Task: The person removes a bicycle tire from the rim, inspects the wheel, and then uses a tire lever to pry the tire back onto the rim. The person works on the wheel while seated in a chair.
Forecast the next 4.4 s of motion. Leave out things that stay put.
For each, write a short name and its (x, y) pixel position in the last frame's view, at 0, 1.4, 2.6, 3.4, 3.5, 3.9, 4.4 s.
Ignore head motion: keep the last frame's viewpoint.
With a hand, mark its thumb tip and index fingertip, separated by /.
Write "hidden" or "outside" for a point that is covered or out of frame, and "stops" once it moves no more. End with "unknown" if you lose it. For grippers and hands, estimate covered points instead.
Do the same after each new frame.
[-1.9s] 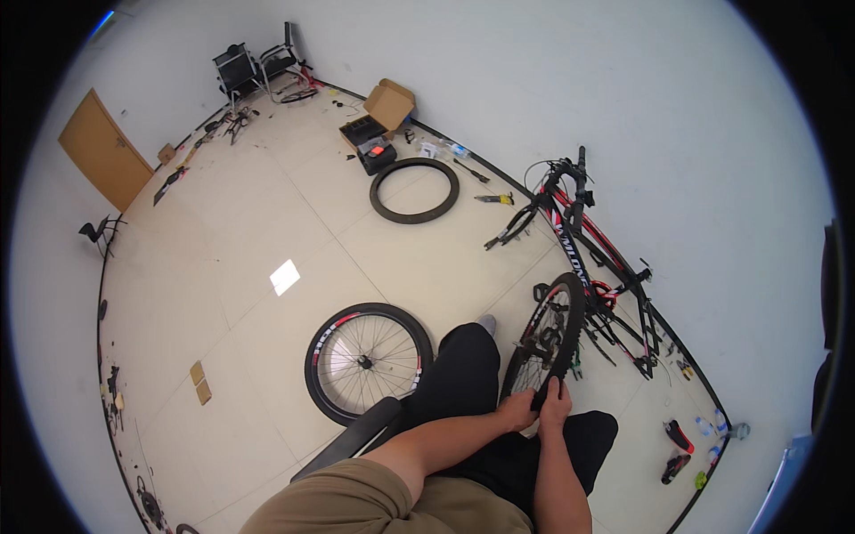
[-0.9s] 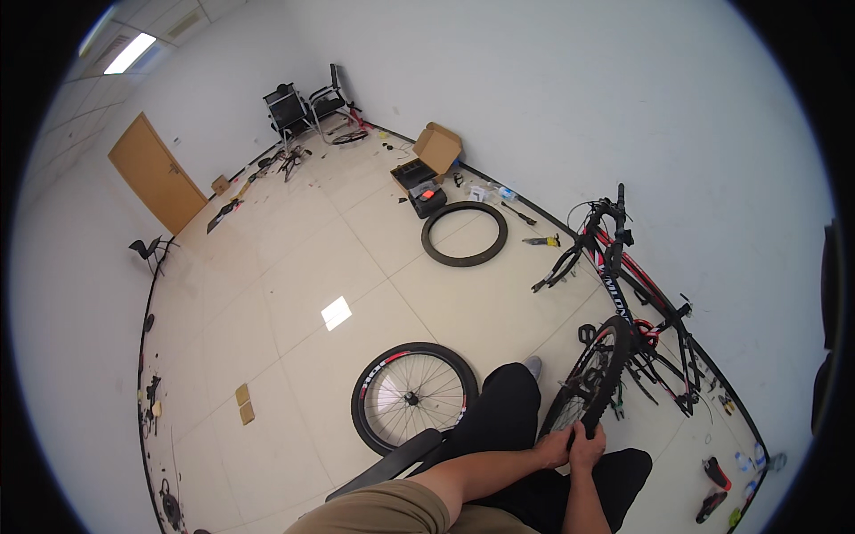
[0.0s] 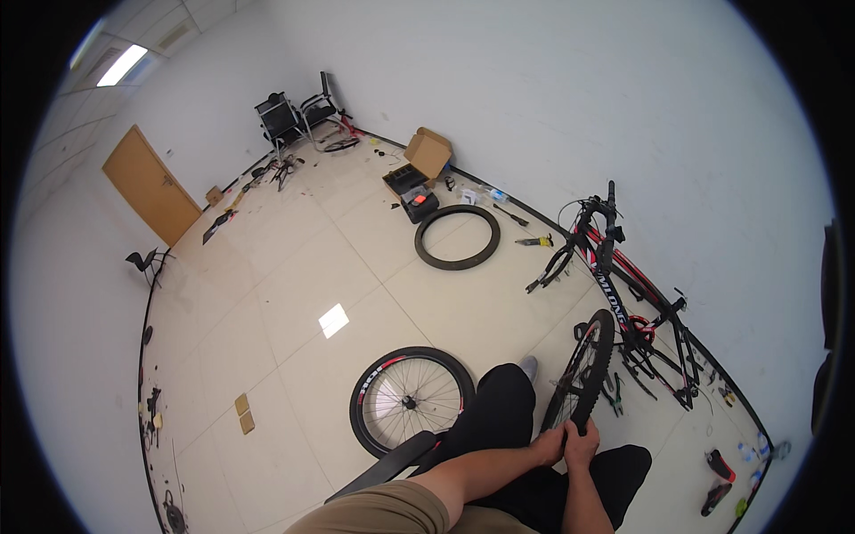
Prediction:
bicycle rear wheel with knobby black tire and sprockets: (580, 379) (590, 382) (596, 380) (591, 390) (592, 390) (598, 402) (579, 395)
left hand: (568, 443)/(565, 429) (568, 439)/(573, 418) (569, 430)/(580, 416) (549, 440)/(562, 428) (547, 437)/(562, 422) (555, 417)/(571, 393) (556, 387)/(571, 366)
right hand: (569, 423)/(581, 415) (576, 414)/(580, 410) (583, 409)/(588, 406) (614, 387)/(616, 385) (613, 388)/(617, 384) (631, 389)/(631, 390) (633, 387)/(624, 390)

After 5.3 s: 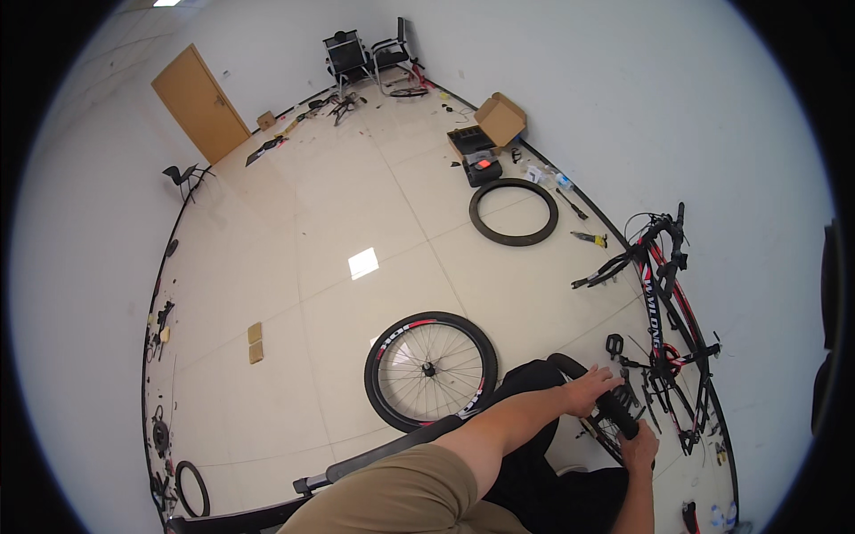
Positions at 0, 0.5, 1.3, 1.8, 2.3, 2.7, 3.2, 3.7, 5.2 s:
bicycle rear wheel with knobby black tire and sprockets: (601, 407) (606, 414) (630, 365) (634, 348) (633, 346) (632, 341) stops
left hand: (591, 403)/(621, 381) (558, 384)/(578, 359) (470, 438)/(482, 412) (467, 439)/(478, 419) (468, 440)/(479, 421) (467, 441)/(478, 423) (467, 441)/(479, 422) (466, 438)/(476, 419) (451, 439)/(440, 427)
right hand: (620, 437)/(636, 425) (617, 430)/(627, 428) (650, 366)/(661, 359) (664, 340)/(672, 320) (655, 335)/(664, 315) (653, 325)/(666, 308) (666, 337)/(679, 314) (598, 429)/(613, 416) (645, 444)/(645, 438)

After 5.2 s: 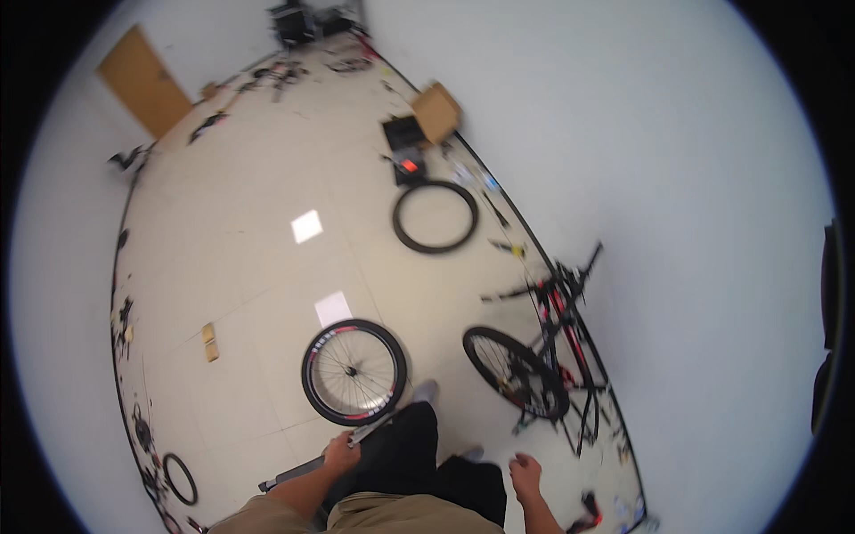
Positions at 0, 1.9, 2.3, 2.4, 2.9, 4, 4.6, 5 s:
left hand: (357, 445)/(351, 434) (300, 322)/(300, 325) (189, 205)/(186, 200) (160, 139)/(157, 131) (188, 299)/(191, 306) (175, 191)/(177, 196) (176, 164)/(178, 170) (173, 163)/(175, 166)
right hand: (511, 462)/(516, 455) (436, 197)/(438, 198) (363, 79)/(362, 81) (309, 27)/(303, 28) (412, 155)/(411, 160) (303, 149)/(305, 150) (241, 80)/(245, 81) (245, 106)/(244, 108)

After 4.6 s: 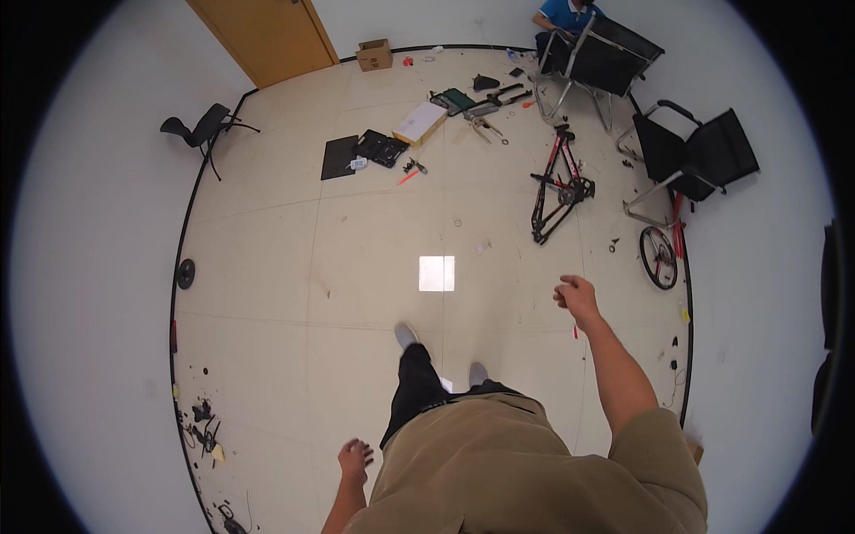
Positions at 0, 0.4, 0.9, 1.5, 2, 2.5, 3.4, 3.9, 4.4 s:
gray-handled screwdriver: (418, 166) (418, 166) (418, 166) (418, 166) (418, 166) (418, 166) (435, 168) (463, 138) (465, 154)
left hand: (361, 442)/(359, 438) (325, 373)/(330, 373) (319, 225)/(318, 226) (304, 198)/(306, 203) (342, 158)/(347, 168) (342, 148)/(356, 165) (348, 170)/(353, 185) (332, 140)/(335, 149) (331, 131)/(332, 139)
right hand: (559, 290)/(559, 281) (538, 370)/(535, 373) (495, 283)/(498, 285) (482, 146)/(488, 149) (465, 177)/(472, 182) (426, 196)/(428, 198) (435, 195)/(442, 205) (464, 168)/(467, 184) (469, 184)/(465, 191)

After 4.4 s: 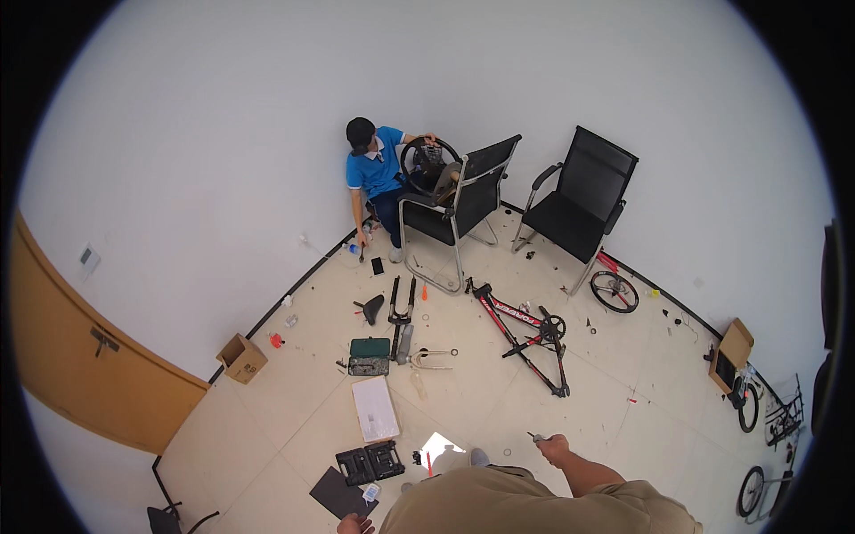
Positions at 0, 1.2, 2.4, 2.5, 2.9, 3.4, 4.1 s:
gray-handled screwdriver: (538, 439) (571, 482) (561, 501) (564, 522) outside outside outside
left hand: (355, 513)/(361, 515) (367, 471)/(370, 469) outside (372, 520)/(372, 518) (377, 487)/(376, 484) (413, 523)/(410, 519) (418, 497)/(415, 496)
right hand: (537, 442)/(543, 450) (561, 483)/(563, 487) (566, 489)/(565, 499) (572, 510)/(570, 518) outside outside outside

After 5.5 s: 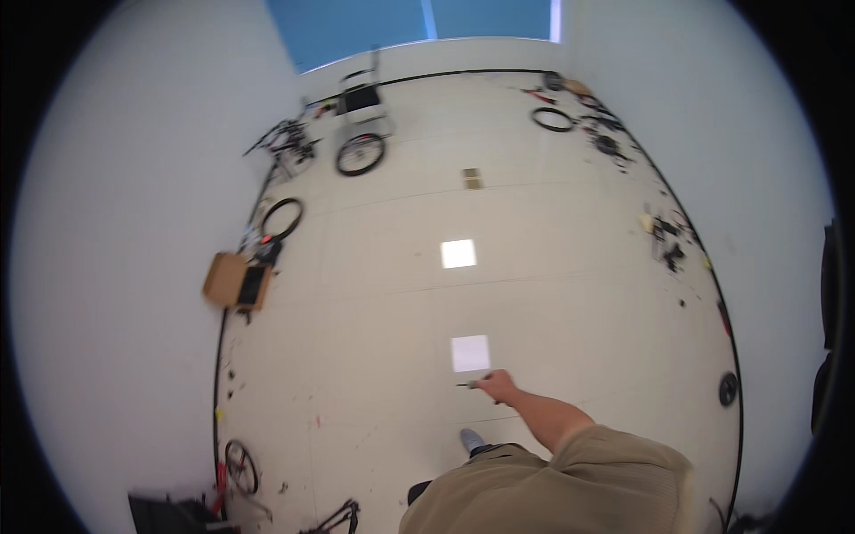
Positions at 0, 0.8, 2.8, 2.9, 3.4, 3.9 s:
gray-handled screwdriver: (474, 384) (515, 354) (418, 191) (414, 178) (413, 173) (398, 157)
left hand: (378, 515)/(384, 515) (315, 372)/(320, 375) (293, 216)/(295, 222) (290, 209)/(291, 215) (291, 229)/(292, 237) (282, 192)/(282, 199)
right hand: (473, 384)/(484, 390) (511, 363)/(512, 373) (415, 195)/(413, 199) (413, 183)/(411, 188) (408, 180)/(407, 180) (395, 160)/(395, 163)

